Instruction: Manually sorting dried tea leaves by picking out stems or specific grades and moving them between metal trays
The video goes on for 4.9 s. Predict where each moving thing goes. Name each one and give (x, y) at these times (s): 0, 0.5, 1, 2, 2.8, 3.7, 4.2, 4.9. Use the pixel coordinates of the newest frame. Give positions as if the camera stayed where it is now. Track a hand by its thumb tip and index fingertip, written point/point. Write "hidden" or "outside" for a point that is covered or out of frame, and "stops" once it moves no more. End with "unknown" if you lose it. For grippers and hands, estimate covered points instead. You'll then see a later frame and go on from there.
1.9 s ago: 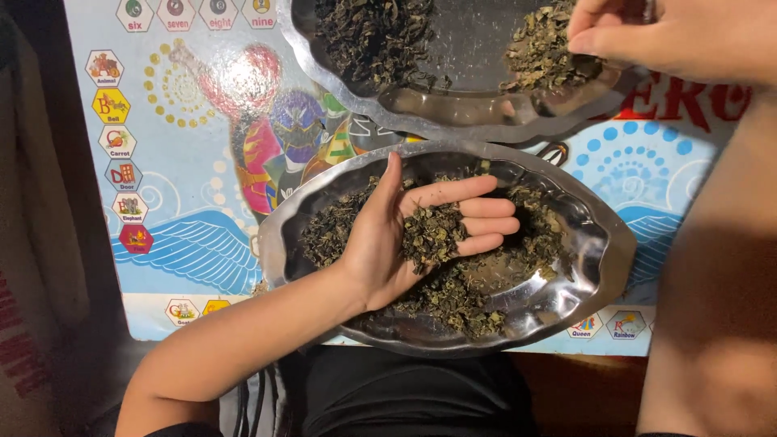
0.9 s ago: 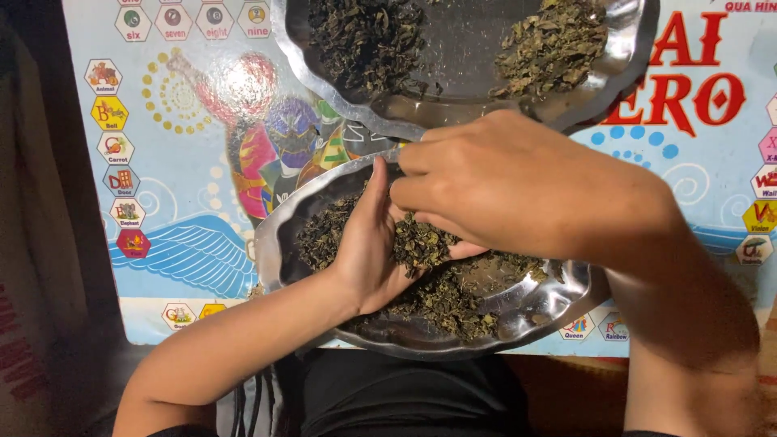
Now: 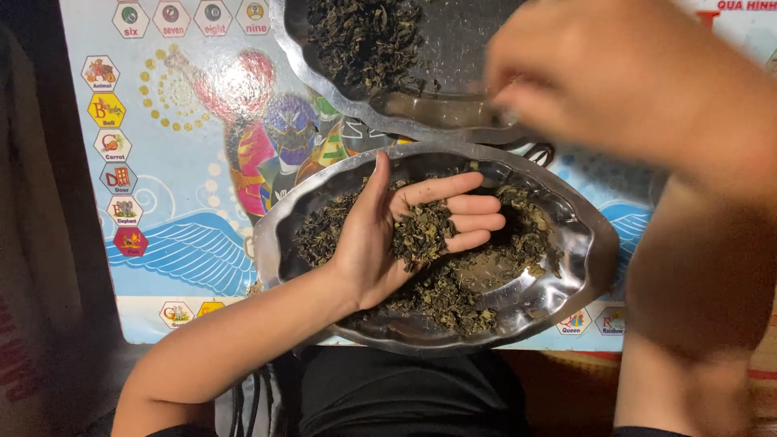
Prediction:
handful of dried tea leaves: (422, 233) (422, 233) (412, 240) (421, 231) (409, 245) (407, 251) (408, 244) (402, 248)
left hand: (382, 152)/(484, 183) (383, 153)/(480, 183) (383, 154)/(432, 204) (382, 149)/(481, 178) (382, 153)/(443, 197) (381, 153)/(456, 183) (380, 153)/(436, 196) (376, 152)/(438, 187)
right hand: (514, 98)/(510, 104) (498, 152)/(499, 145) (437, 226)/(455, 234) (580, 38)/(586, 54) (431, 246)/(452, 253) (439, 246)/(453, 257) (426, 242)/(456, 249) (417, 243)/(437, 246)

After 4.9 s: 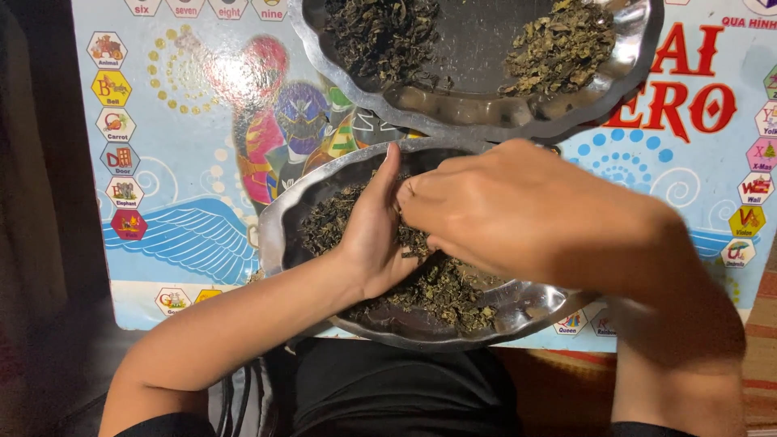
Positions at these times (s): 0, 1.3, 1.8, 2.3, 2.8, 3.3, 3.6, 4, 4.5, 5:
handful of dried tea leaves: (413, 242) (418, 241) (424, 227) (427, 223) (427, 226) (425, 227) (425, 224) (427, 223) (419, 228) (420, 232)
left hand: (392, 144)/(452, 182) (389, 145)/(430, 199) (393, 140)/(466, 184) (391, 140)/(487, 171) (399, 143)/(462, 187) (398, 144)/(464, 192) (394, 139)/(484, 181) (394, 139)/(490, 172) (388, 140)/(455, 188) (381, 142)/(439, 153)
right hand: (433, 236)/(453, 239) (426, 221)/(421, 221) (433, 184)/(439, 185) unknown

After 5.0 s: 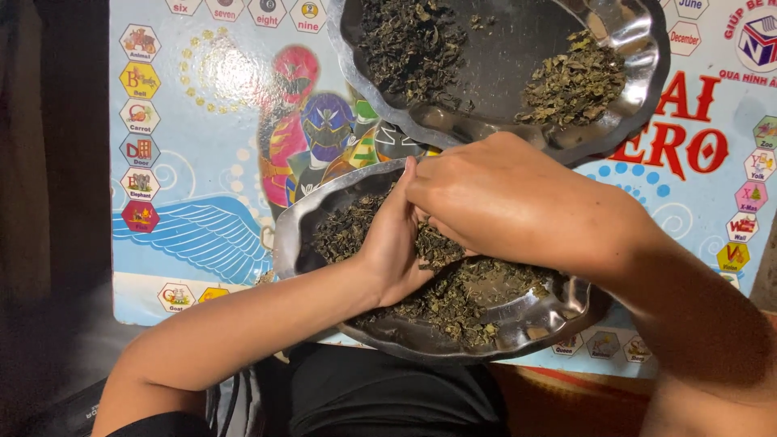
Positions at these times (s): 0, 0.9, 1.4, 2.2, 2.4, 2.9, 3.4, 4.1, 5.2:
handful of dried tea leaves: (437, 246) (446, 236) (432, 239) (430, 243) (430, 246) (431, 246) (453, 235) (446, 233) (443, 232)
left hand: (411, 158)/(458, 172) (439, 166)/(505, 192) (417, 153)/(499, 187) (415, 155)/(459, 210) (416, 158)/(437, 216) (416, 155)/(441, 215) (430, 157)/(511, 184) (423, 159)/(498, 187) (429, 159)/(494, 187)
right hand: (446, 206)/(443, 209) (434, 76)/(434, 67) (450, 251)/(461, 243) (444, 227)/(446, 219) (436, 222)/(452, 227) (432, 226)/(450, 227) (601, 91)/(597, 107) (477, 250)/(483, 220) (490, 202)/(503, 197)

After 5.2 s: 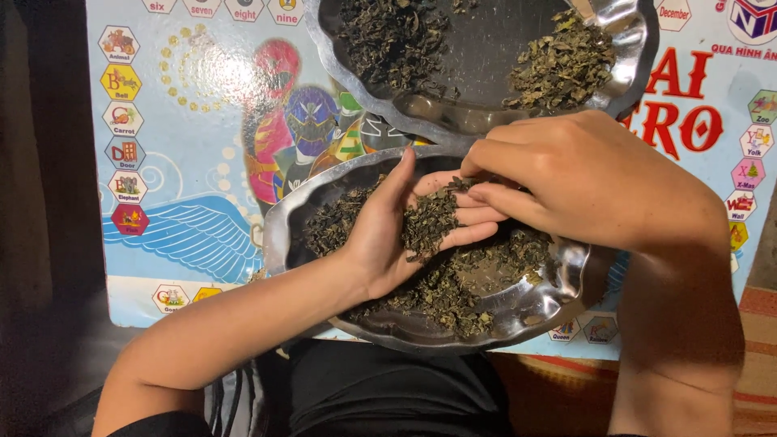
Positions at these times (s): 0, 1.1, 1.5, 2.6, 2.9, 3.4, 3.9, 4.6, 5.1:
handful of dried tea leaves: (429, 223) (431, 223) (431, 226) (431, 227) (435, 226) (441, 228) (441, 234) stops
left hand: (411, 150)/(479, 176) (409, 146)/(482, 183) (402, 145)/(488, 187) (403, 146)/(482, 194) (405, 145)/(497, 178) (414, 148)/(500, 175) (415, 152)/(490, 198) (410, 152)/(480, 184) (411, 151)/(478, 194)
right hand: (473, 190)/(486, 185) (466, 206)/(470, 195) (468, 198)/(446, 189) (455, 189)/(471, 191) (477, 164)/(486, 171) (605, 54)/(611, 70) (462, 221)/(473, 205) (459, 230)/(462, 210) (462, 211)/(462, 212)

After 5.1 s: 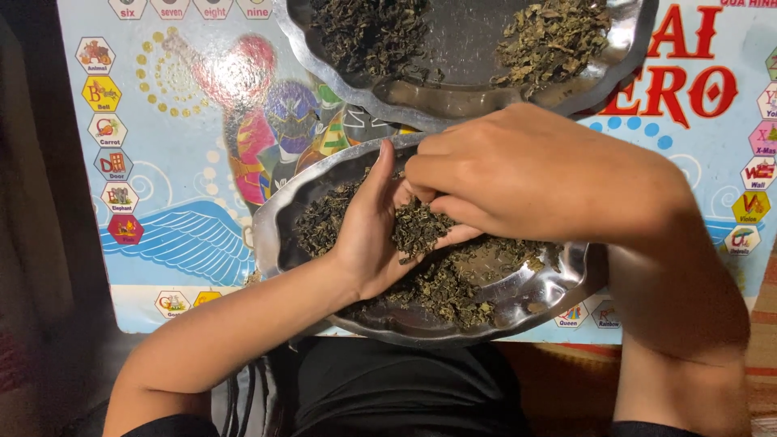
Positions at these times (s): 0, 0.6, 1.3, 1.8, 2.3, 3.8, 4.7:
handful of dried tea leaves: (420, 228) (421, 217) (405, 222) (414, 211) stops
left hand: (387, 141)/(460, 182) (386, 137)/(481, 161) (368, 133)/(465, 150) (367, 131)/(471, 152) (364, 130)/(452, 161) (360, 134)/(464, 149) (364, 132)/(468, 154)
right hand: (445, 201)/(445, 202) (542, 81)/(547, 85) (441, 224)/(445, 226) (429, 118)/(440, 122) (405, 156)/(409, 153) (435, 202)/(453, 194) (443, 185)/(446, 189)

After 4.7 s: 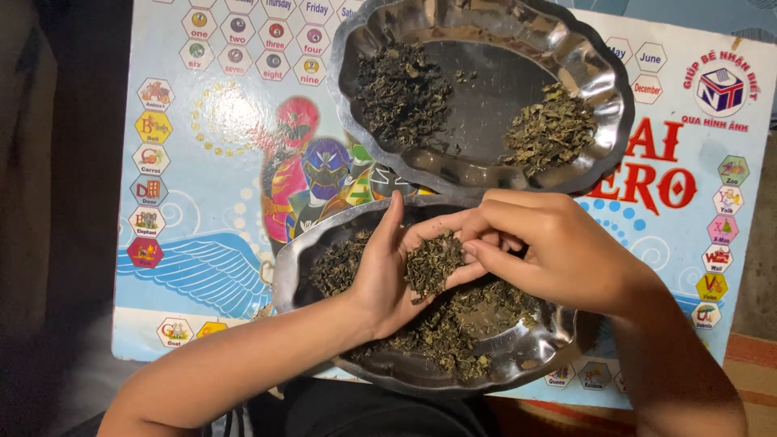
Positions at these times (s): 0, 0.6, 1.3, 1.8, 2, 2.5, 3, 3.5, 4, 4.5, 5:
handful of dried tea leaves: (433, 263) (433, 265) (434, 266) (433, 265) (432, 267) (434, 264) (437, 266) (439, 282) (441, 273) stops
left hand: (400, 192)/(486, 220) (400, 190)/(488, 214) (403, 194)/(485, 216) (404, 194)/(484, 216) (405, 194)/(485, 215) (406, 194)/(483, 215) (415, 195)/(495, 222) (426, 202)/(484, 251) (420, 197)/(504, 232) (422, 200)/(489, 238) (418, 197)/(501, 232)
right hand: (466, 244)/(467, 248) (611, 136)/(599, 133) (460, 275)/(475, 263) (463, 266)/(471, 261) (460, 271)/(467, 267) (475, 264)/(480, 261) (563, 152)/(575, 147) (450, 252)/(454, 250) (568, 142)/(571, 142) (467, 254)/(449, 237) (557, 154)/(554, 150)

